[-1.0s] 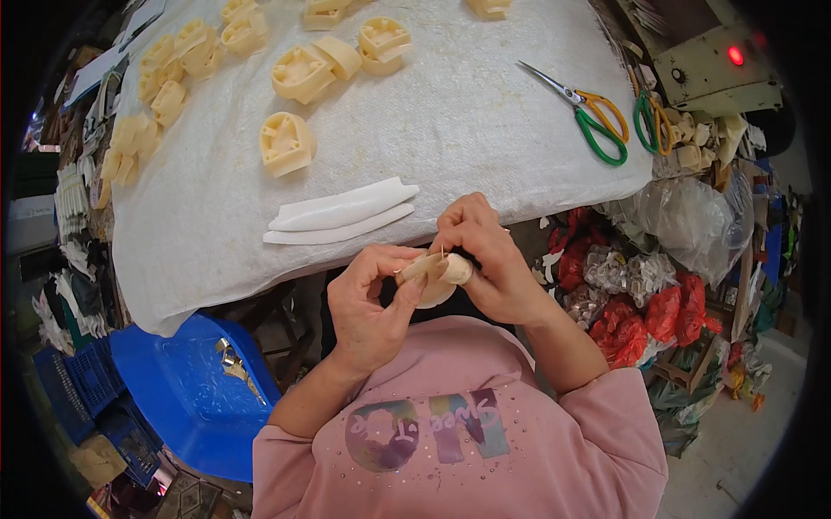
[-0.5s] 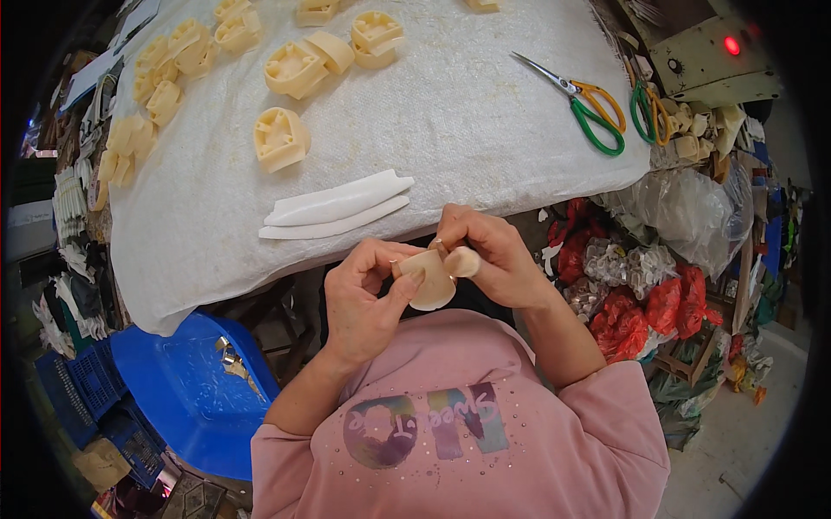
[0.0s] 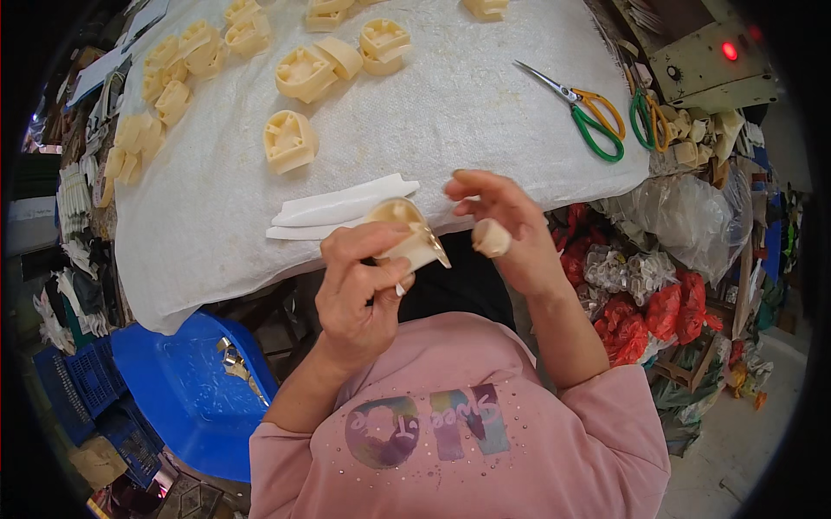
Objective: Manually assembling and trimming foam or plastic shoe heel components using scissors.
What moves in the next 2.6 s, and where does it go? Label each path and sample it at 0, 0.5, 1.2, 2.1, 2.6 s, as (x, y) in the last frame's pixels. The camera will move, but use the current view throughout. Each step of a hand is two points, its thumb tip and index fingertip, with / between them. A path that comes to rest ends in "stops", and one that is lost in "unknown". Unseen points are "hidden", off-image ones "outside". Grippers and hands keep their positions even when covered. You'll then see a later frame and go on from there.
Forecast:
cream plastic shoe heel with gold trim: (408, 235) (423, 249) (398, 259) (420, 286) (399, 263)
left hand: (409, 271)/(394, 268) (419, 303)/(425, 281) (381, 249)/(391, 202) (380, 254)/(390, 193) (373, 236)/(377, 198)
right hand: (466, 243)/(453, 179) (434, 282)/(426, 188) (404, 293)/(408, 202) (403, 249)/(393, 250) (415, 251)/(389, 208)

